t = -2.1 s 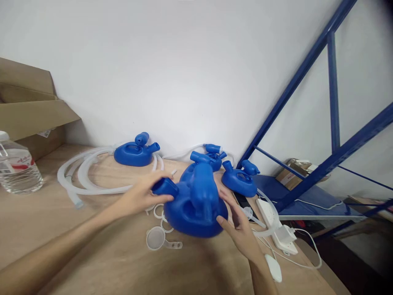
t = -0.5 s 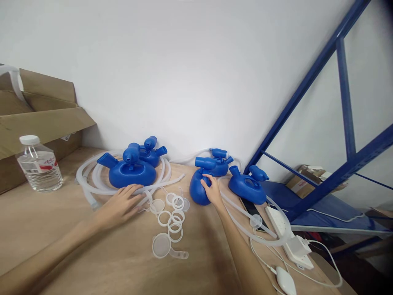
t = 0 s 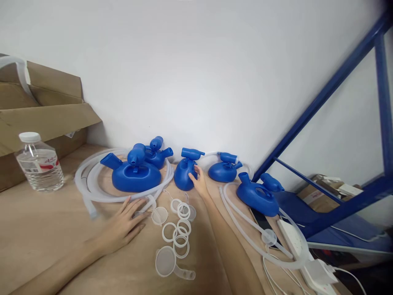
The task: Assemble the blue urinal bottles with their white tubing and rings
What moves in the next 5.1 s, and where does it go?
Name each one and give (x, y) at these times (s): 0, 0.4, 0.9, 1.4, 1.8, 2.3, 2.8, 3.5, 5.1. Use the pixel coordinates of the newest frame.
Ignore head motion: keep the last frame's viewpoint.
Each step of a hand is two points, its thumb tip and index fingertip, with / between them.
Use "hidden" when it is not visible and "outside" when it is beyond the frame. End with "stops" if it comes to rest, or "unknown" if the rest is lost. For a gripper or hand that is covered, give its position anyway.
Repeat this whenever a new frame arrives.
blue urinal bottle: (257, 197) (260, 199) (256, 197) (243, 193) (212, 177) (200, 173) stops
blue urinal bottle: (223, 171) (223, 171) (223, 171) (223, 171) (223, 171) (223, 171) (225, 171) (223, 171) (324, 132)
blue funnel attachment: (228, 157) (228, 157) (228, 157) (228, 157) (228, 157) (228, 157) (228, 157) (229, 158) outside
blue funnel attachment: (271, 183) (272, 182) (269, 180) (258, 178) (216, 155) (204, 154) stops
translucent white corrugated tube: (210, 155) (210, 155) (210, 155) (210, 155) (210, 155) (210, 155) (210, 155) (210, 155) (311, 101)
left hand: (141, 221)/(153, 211) (139, 227)/(152, 219) (139, 226)/(147, 223) (139, 230)/(143, 231) (140, 231)/(144, 230) (140, 231)/(143, 231) (141, 230)/(142, 233) (140, 229)/(146, 228) (142, 228)/(145, 228)
right hand: (192, 172)/(195, 167) (241, 180)/(252, 174) (241, 190)/(249, 184) (234, 186)/(243, 185) (208, 185)/(212, 175) (206, 179)/(207, 165) (215, 162)/(219, 162) (221, 166)/(224, 163) (342, 126)/(368, 125)

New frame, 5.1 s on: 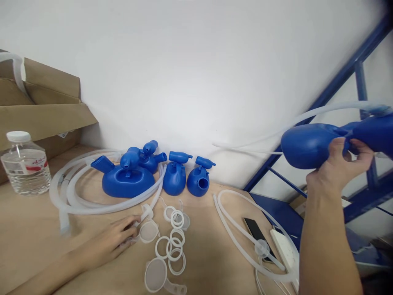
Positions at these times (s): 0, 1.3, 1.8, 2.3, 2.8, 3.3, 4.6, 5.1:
blue urinal bottle: (313, 146) (232, 286) (222, 268) (219, 258) (226, 266) (216, 263) (216, 255) (214, 248)
blue funnel attachment: (373, 133) (259, 267) (248, 265) (245, 257) (249, 260) (212, 240) (206, 232) (203, 213)
translucent white corrugated tube: (301, 117) (180, 180) (179, 175) (180, 175) (183, 177) (164, 167) (162, 172) (149, 162)
small translucent cap with ring: (379, 109) (278, 268) hidden hidden hidden hidden hidden hidden
left hand: (132, 237)/(135, 238) (218, 247)/(219, 238) (204, 234)/(207, 238) (204, 238)/(203, 244) (204, 260)/(197, 261) (190, 230)/(192, 212) (182, 230)/(173, 228) (129, 267)/(132, 256)
right hand: (328, 141)/(351, 142) (254, 271)/(268, 265) (227, 259)/(234, 237) (222, 255)/(230, 232) (226, 260)/(225, 227) (195, 237)/(200, 213) (219, 220)/(203, 216) (196, 213)/(199, 202)

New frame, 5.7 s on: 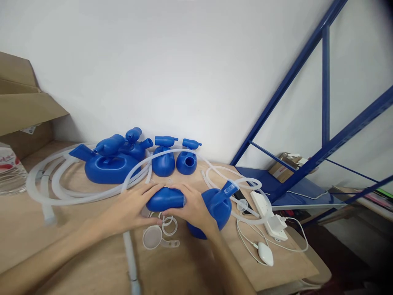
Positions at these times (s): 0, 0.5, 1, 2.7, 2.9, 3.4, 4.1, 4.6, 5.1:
blue urinal bottle: (211, 212) (211, 212) (211, 212) (211, 212) (211, 212) (219, 234) (219, 240) stops
blue funnel attachment: (166, 199) (161, 188) (154, 176) hidden (149, 187) (162, 185) (239, 200) (228, 212) (230, 214)
translucent white corrugated tube: (150, 157) (150, 157) (150, 157) (150, 157) (150, 157) (150, 157) (150, 157) (162, 153) (163, 152)
small translucent cap with ring: hidden (181, 183) hidden (172, 192) (176, 192) (185, 191) stops
left hand: (160, 215)/(163, 182) (155, 196)/(161, 177) (151, 185)/(148, 178) unknown
right hand: (163, 211)/(169, 188) (181, 175)/(174, 177) unknown

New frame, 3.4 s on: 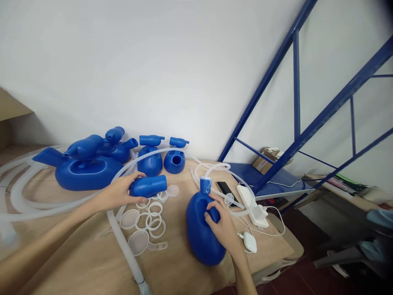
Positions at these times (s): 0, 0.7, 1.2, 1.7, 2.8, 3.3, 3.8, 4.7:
blue urinal bottle: (205, 229) (206, 235) (204, 230) (206, 231) (204, 237) (204, 232) (203, 233) (189, 218)
blue funnel attachment: (148, 186) (230, 195) (221, 206) (222, 208) (223, 216) (223, 209) (226, 212) (206, 199)
translucent white corrugated tube: (141, 157) (141, 157) (147, 153) (148, 152) (149, 153) (152, 161) (152, 161) (133, 147)
white plastic ring: hidden hidden hidden hidden (187, 187) (184, 193) (162, 191) hidden
left hand: (150, 198)/(148, 179) (225, 208)/(218, 193) (206, 185)/(205, 186) (202, 190)/(202, 191) (191, 170)/(190, 162) (193, 196)/(175, 193) (163, 193)/(152, 197) (130, 153)/(133, 147)
right hand: (205, 212)/(205, 206) (206, 219)/(237, 203) (206, 222)/(210, 205) (207, 225)/(209, 208) (210, 240)/(207, 216) (215, 229)/(206, 211) (212, 227)/(205, 207) (196, 210)/(195, 200)

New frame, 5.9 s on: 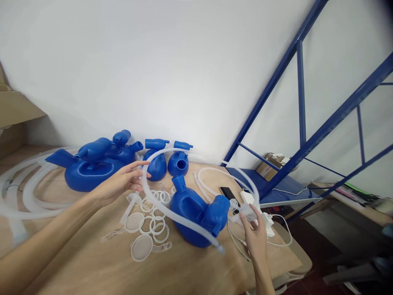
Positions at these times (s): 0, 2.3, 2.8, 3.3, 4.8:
blue urinal bottle: (193, 218) (193, 218) (193, 218) (193, 218) (218, 178)
blue funnel attachment: (217, 214) (217, 214) (217, 214) (217, 214) (233, 170)
translucent white corrugated tube: (161, 152) (54, 222) (57, 221) (44, 226) (44, 226)
left hand: (148, 171)/(150, 163) (18, 174)/outside unknown
right hand: (242, 211)/(247, 204) (101, 171)/(99, 180) (103, 197)/(105, 188) (139, 218)/(134, 207) (218, 175)/(232, 175)

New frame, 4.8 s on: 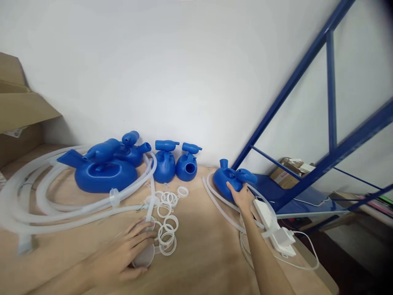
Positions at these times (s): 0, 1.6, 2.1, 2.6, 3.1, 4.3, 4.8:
blue urinal bottle: (186, 167) (214, 228) (211, 240) (204, 240) (197, 247) (199, 257) (208, 238)
blue urinal bottle: (228, 184) (220, 180) stops
blue funnel attachment: (247, 176) (234, 177) stops
blue funnel attachment: (191, 148) (214, 188) (212, 195) (205, 195) (201, 197) (198, 202) (141, 207)
white plastic ring: (171, 223) (171, 223) (171, 223) (175, 221) (179, 188) (182, 202) (117, 208)
left hand: (144, 266)/(160, 241) (139, 254)/(150, 240) (169, 227)/(168, 227) (174, 226)/(178, 219) (187, 198)/(174, 190) (186, 212)/(189, 191) (135, 209)/(141, 191)
right hand: (229, 180)/(244, 181) (225, 248)/(230, 232) (226, 206)/(232, 188) (203, 199)/(210, 182) (198, 202)/(205, 187) (199, 216)/(212, 184) (219, 206)/(214, 204)

